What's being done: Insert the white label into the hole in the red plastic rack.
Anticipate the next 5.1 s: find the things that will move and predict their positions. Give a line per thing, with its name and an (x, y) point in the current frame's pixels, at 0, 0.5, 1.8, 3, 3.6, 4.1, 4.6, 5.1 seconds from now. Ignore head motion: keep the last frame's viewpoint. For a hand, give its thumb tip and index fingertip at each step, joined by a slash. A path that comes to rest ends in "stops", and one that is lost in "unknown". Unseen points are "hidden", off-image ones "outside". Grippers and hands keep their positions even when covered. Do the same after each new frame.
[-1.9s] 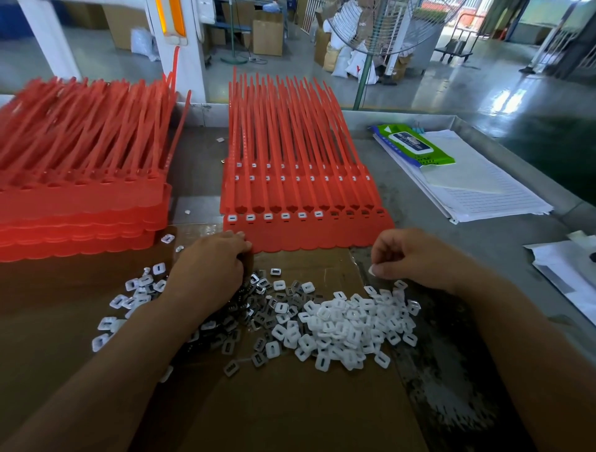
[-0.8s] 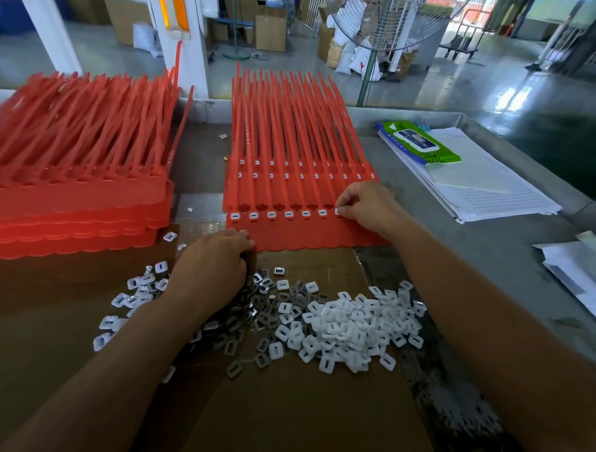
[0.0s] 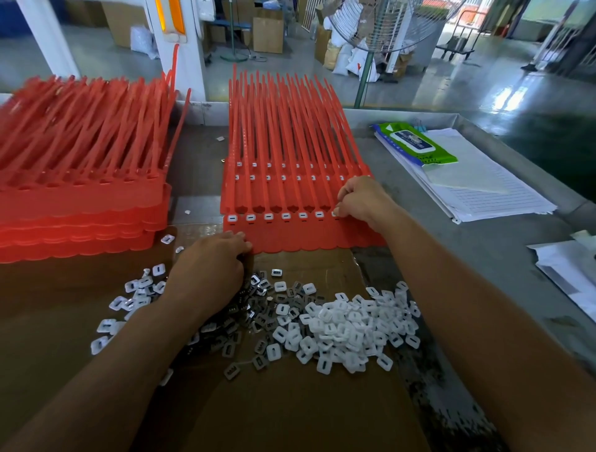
white plastic label: hidden hidden (394, 250) (350, 213) stops
right hand: (331, 212)/(336, 207) (352, 211)/(354, 203) (394, 252)/(389, 246) (347, 212)/(347, 210) (346, 214)/(346, 203) (345, 212)/(347, 206) (367, 282)/(369, 277) (362, 294)/(368, 286)

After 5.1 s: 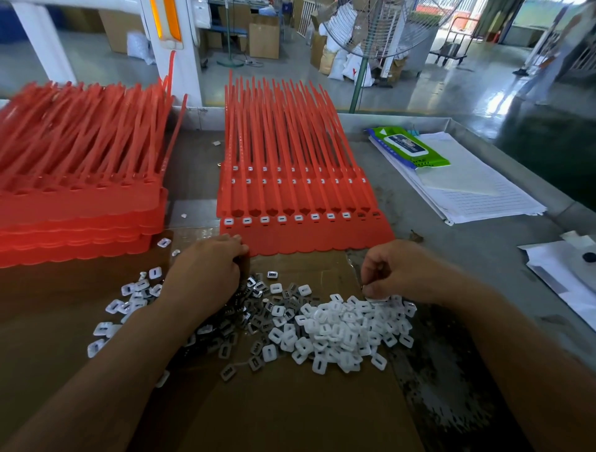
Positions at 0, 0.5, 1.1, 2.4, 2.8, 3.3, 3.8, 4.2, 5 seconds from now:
white plastic label: (367, 294) (372, 232) (363, 213) stops
white plastic label: hidden hidden hidden hidden hidden hidden (393, 295) (390, 287) (389, 222)
right hand: (359, 293)/(364, 285) (368, 230)/(370, 228) (361, 210)/(359, 210) (358, 212)/(357, 201) (359, 210)/(359, 201) (382, 242)/(375, 236) (391, 301)/(391, 292) (385, 279)/(383, 279) (385, 222)/(384, 216)

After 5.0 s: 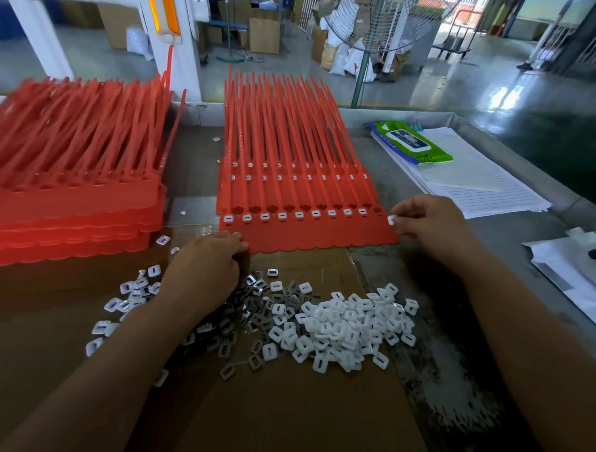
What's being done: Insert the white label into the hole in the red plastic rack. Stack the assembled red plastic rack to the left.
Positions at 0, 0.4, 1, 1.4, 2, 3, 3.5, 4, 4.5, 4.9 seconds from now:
white plastic label: (332, 212) (332, 212) (332, 212) (332, 212) (332, 212) (329, 190) (334, 152) (315, 172) stops
white plastic label: (347, 212) (347, 212) (347, 212) (347, 212) (347, 212) (345, 180) (353, 146) (329, 172) stops
white plastic label: (362, 212) (362, 212) (362, 212) (362, 212) (362, 212) (360, 169) (373, 142) (343, 173) stops
white plastic label: (392, 220) (380, 208) (378, 209) (378, 210) (377, 209) (378, 157) (392, 136) (357, 174) stops
red plastic seal rack: (300, 209) (300, 209) (300, 209) (300, 209) (300, 209) (304, 198) (306, 152) (292, 168) stops
red plastic seal rack: (70, 172) (70, 172) (70, 172) (70, 172) (70, 172) (70, 172) (70, 172) (70, 172) (70, 172) (49, 174)
left hand: (228, 252)/(248, 230) (228, 252)/(249, 230) (229, 252)/(249, 230) (227, 252)/(249, 230) (230, 251)/(249, 229) (228, 253)/(249, 231) (231, 248)/(247, 220) (237, 245)/(248, 224) (203, 214)/(205, 205) (136, 191)/(155, 192)
right hand: (387, 220)/(387, 214) (378, 204)/(376, 202) (374, 210)/(379, 203) (375, 213)/(379, 202) (370, 205)/(383, 215) (337, 197)/(324, 198) (307, 190)/(308, 179) (305, 180)/(295, 205) (303, 238)/(307, 248) (300, 236)/(304, 247)

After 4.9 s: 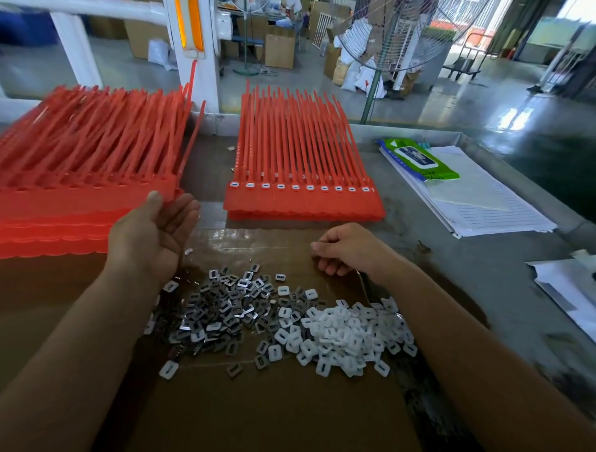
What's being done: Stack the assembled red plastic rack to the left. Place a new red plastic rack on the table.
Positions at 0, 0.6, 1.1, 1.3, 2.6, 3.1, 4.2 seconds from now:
red plastic seal rack: (82, 174) (127, 199) (256, 170) (283, 177) (308, 213) (313, 215) (313, 215)
left hand: (157, 193)/(175, 195) (253, 230)/(262, 233) (204, 200)/(206, 200) (218, 207)/(216, 211) (240, 241)/(243, 236) (226, 255)/(253, 241) (231, 257)/(256, 241)
right hand: (308, 244)/(312, 255) (239, 191)/(239, 215) (340, 186)/(339, 178) (368, 203)/(365, 196) (382, 227)/(385, 212) (364, 217)/(359, 208) (288, 248)/(283, 254)

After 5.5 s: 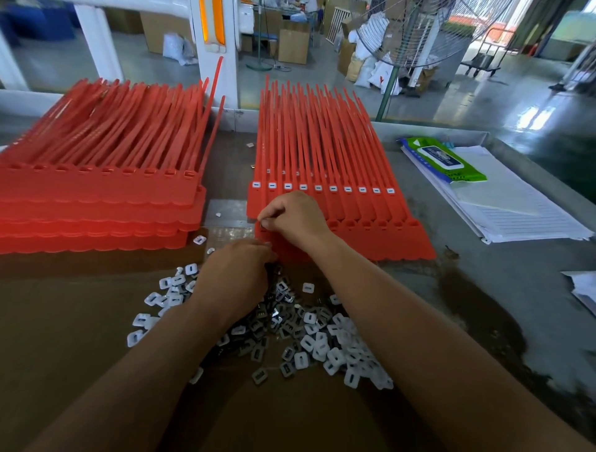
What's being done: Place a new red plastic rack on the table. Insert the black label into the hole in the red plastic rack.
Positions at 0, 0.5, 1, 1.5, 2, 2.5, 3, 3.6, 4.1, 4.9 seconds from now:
dark metal label: hidden hidden hidden hidden (279, 274) (288, 257) (281, 219) (279, 224) stops
right hand: (264, 220)/(256, 219) (261, 220)/(256, 214) (270, 217)/(258, 214) (284, 266)/(269, 261) (281, 270)/(275, 266) (289, 252)/(281, 249) (283, 211)/(276, 219) (279, 222)/(275, 220) (280, 217)/(274, 220) (282, 279)/(270, 268)

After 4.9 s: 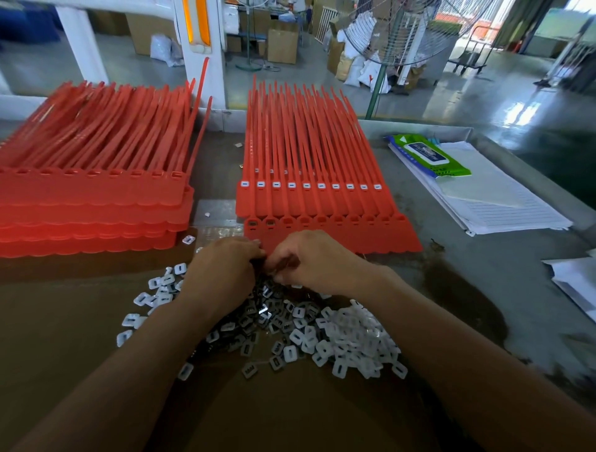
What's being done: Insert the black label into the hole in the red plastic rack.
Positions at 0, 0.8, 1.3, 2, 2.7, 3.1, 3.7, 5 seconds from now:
dark metal label: hidden (280, 263) (287, 238) (286, 222) stops
dark metal label: hidden hidden hidden hidden hidden hidden (273, 281) (291, 258)
right hand: (271, 276)/(259, 265) (284, 270)/(271, 261) (288, 235)/(279, 234) (292, 218)/(285, 225) (286, 216)/(283, 218) (287, 216)/(287, 220) (272, 278)/(268, 275) (290, 251)/(286, 256)

